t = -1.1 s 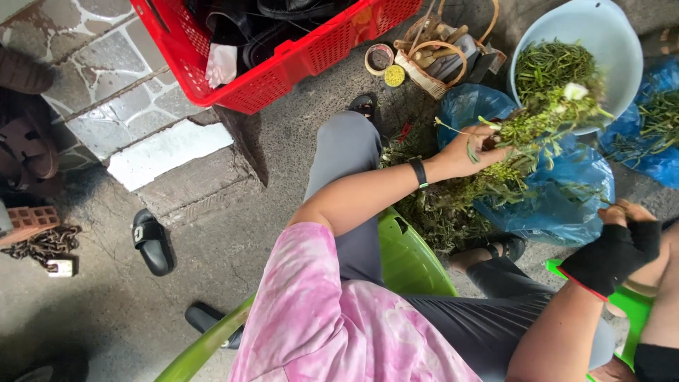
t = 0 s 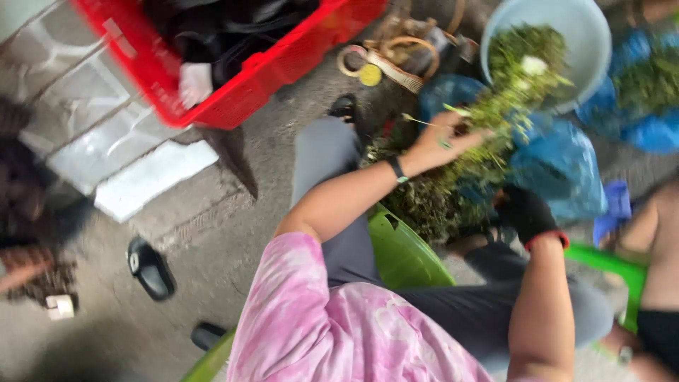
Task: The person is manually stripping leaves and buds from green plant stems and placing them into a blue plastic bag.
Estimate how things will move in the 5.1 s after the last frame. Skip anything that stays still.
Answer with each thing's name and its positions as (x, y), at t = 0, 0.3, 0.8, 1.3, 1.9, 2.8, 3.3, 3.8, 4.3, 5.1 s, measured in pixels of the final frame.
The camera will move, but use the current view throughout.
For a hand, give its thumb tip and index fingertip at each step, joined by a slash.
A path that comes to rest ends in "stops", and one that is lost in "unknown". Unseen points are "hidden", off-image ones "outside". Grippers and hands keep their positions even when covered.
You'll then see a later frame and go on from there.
bunch of leafy green stems: (505, 99) (490, 101) (498, 158) (471, 174) (475, 174) (478, 165) (475, 186) (472, 148) (473, 170) (478, 154)
left hand: (488, 133)/(464, 139) (472, 131)/(461, 143) (467, 173)/(463, 166) (463, 185)/(450, 178) (453, 176)/(456, 160) (460, 180)/(451, 169) (472, 208)/(453, 193) (470, 172)/(449, 158) (464, 186)/(447, 175) (477, 169)/(466, 169)
right hand: (504, 203)/(498, 199) (575, 155)/(628, 136) (575, 176)/(570, 175) (473, 187)/(488, 184) (499, 187)/(511, 166) (497, 184)/(509, 171) (472, 212)/(486, 206) (477, 222)/(474, 207) (487, 194)/(491, 191) (485, 210)/(496, 189)

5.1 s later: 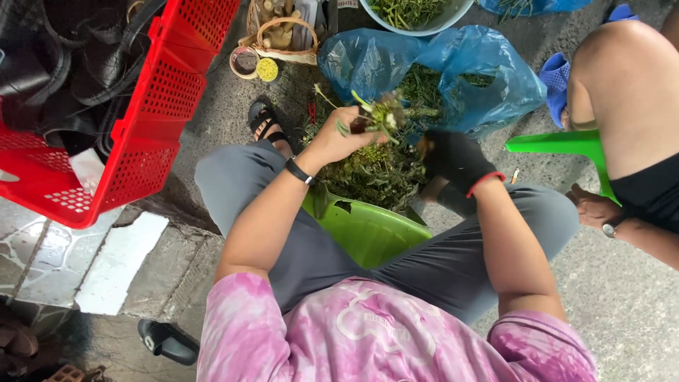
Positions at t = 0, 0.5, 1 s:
bunch of leafy green stems: (380, 116) (387, 126) (387, 132)
left hand: (385, 130)/(377, 134) (392, 146)/(375, 130) (391, 146)/(385, 132)
right hand: (420, 160)/(423, 134) (459, 86)/(453, 94) (391, 148)/(399, 136)

